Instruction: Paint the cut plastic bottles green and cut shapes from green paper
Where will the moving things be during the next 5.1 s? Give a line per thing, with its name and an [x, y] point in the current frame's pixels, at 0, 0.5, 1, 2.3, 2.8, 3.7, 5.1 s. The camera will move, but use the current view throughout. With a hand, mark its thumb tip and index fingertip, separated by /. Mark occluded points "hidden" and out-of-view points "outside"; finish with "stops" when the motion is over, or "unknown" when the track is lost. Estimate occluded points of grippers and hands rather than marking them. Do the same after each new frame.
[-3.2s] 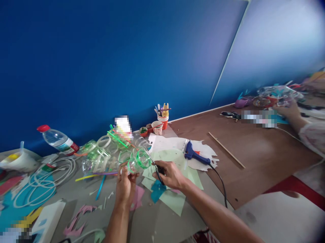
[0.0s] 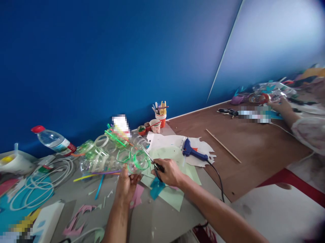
black-handled scissors: [154, 163] [159, 163] [166, 149] [154, 163] [155, 163] [154, 162] [168, 148]
cut bottle top with green rim and white cap: [139, 163] [140, 163] [144, 169] [139, 161] [138, 160] [138, 161] [142, 163]
left hand: [129, 161]/[130, 172] [132, 161]/[133, 172] [131, 161]/[136, 168] [128, 162]/[130, 168] [128, 162]/[129, 171] [126, 162]/[131, 168] [128, 162]/[132, 167]
right hand: [154, 171]/[152, 167] [157, 167]/[154, 161] [162, 152]/[160, 149] [154, 171]/[152, 167] [155, 170]/[153, 167] [155, 171]/[152, 166] [165, 152]/[163, 149]

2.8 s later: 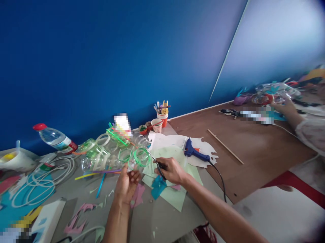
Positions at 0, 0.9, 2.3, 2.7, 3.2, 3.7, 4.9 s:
black-handled scissors: [156, 163] [156, 162] [170, 148] [172, 147] [174, 146] [172, 147] [170, 148]
cut bottle top with green rim and white cap: [139, 159] [139, 160] [143, 162] [152, 162] [146, 154] [137, 155] [147, 164]
left hand: [129, 161]/[131, 171] [128, 161]/[132, 167] [129, 162]/[133, 166] [141, 167]/[141, 161] [144, 167]/[137, 162] [144, 166]/[141, 166] [146, 175]/[144, 170]
right hand: [156, 170]/[154, 167] [156, 171]/[154, 165] [167, 152]/[165, 149] [170, 150]/[168, 147] [171, 149]/[169, 146] [169, 150]/[167, 147] [167, 150]/[166, 148]

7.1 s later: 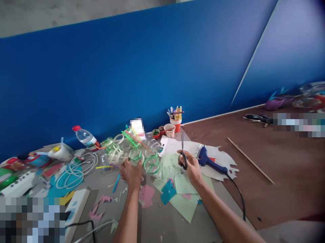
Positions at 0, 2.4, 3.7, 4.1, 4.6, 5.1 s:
black-handled scissors: [183, 153] [177, 161] [164, 171] stops
cut bottle cup with green bands: [135, 158] [130, 172] [153, 169] [154, 168] [156, 169] [156, 171]
left hand: [139, 160]/[129, 159] [138, 172]/[122, 162] [152, 170]/[143, 168] [153, 171]/[143, 167] [155, 173]/[148, 170] [154, 173]/[145, 170]
right hand: [180, 155]/[178, 153] [174, 166]/[171, 160] [163, 181]/[161, 173] [164, 178]/[162, 173] [164, 180]/[163, 173] [163, 181]/[167, 181]

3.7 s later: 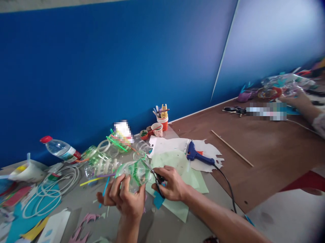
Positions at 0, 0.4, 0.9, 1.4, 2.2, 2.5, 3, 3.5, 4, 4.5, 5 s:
black-handled scissors: [154, 174] [154, 173] [155, 172] [154, 175] [153, 175] [155, 173] [163, 168] [155, 180] [154, 183] [165, 163] [166, 158]
cut bottle cup with green bands: [137, 175] [138, 174] [140, 175] [139, 177] [137, 177] [138, 177] [127, 187] [126, 197] [132, 195] [130, 169] [125, 159]
left hand: [141, 175]/[129, 175] [142, 176]/[129, 174] [144, 178]/[135, 176] [143, 177]/[132, 176] [140, 178]/[127, 178] [140, 178]/[130, 174] [137, 188]/[117, 177] [130, 201]/[119, 185] [135, 198]/[125, 182] [132, 177]/[119, 160] [123, 164]/[120, 151]
right hand: [153, 185]/[151, 176] [154, 182]/[152, 176] [155, 183]/[153, 176] [153, 185]/[158, 184] [153, 183]/[155, 183] [154, 183]/[155, 179] [160, 180]/[158, 171] [157, 194]/[152, 182] [154, 195]/[152, 187] [162, 171]/[159, 165] [162, 161]/[161, 158]

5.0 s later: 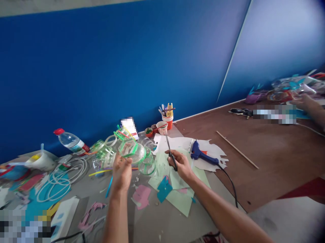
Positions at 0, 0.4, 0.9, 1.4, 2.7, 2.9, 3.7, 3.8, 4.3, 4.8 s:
black-handled scissors: [171, 154] [168, 155] [169, 153] [153, 154] [155, 155] [156, 155] [157, 160] [157, 160] [168, 149] [163, 156]
cut bottle cup with green bands: [132, 153] [119, 160] [120, 156] [117, 167] [128, 162] [131, 163] [138, 161] [141, 158] [153, 143] [145, 149]
left hand: [131, 156]/[128, 145] [102, 168]/[115, 151] [107, 162]/[116, 151] [104, 165]/[121, 157] [111, 165]/[122, 147] [112, 166]/[124, 145] [125, 165]/[141, 147] unknown
right hand: [167, 157]/[166, 154] [165, 159]/[164, 156] [163, 156]/[165, 152] [148, 161]/[149, 156] [155, 163]/[149, 152] [155, 165]/[149, 152] [152, 170]/[147, 155] [152, 169]/[147, 155] [163, 152]/[161, 140] [153, 164]/[156, 146]

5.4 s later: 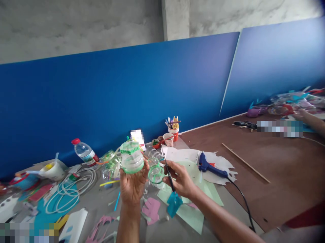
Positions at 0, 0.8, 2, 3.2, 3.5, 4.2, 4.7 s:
black-handled scissors: [168, 169] [161, 169] [164, 168] [166, 165] [166, 160] [166, 165] [165, 167]
cut bottle cup with green bands: [132, 157] [137, 160] [141, 163] hidden hidden [147, 161] [146, 162]
left hand: [121, 167]/[130, 152] [126, 167]/[139, 159] [130, 167]/[132, 156] unknown
right hand: [162, 179]/[160, 165] [160, 178]/[158, 164] [160, 177]/[166, 177] [163, 169]/[165, 171] [163, 166]/[164, 166] [162, 171]/[165, 172] [162, 173]/[162, 172]

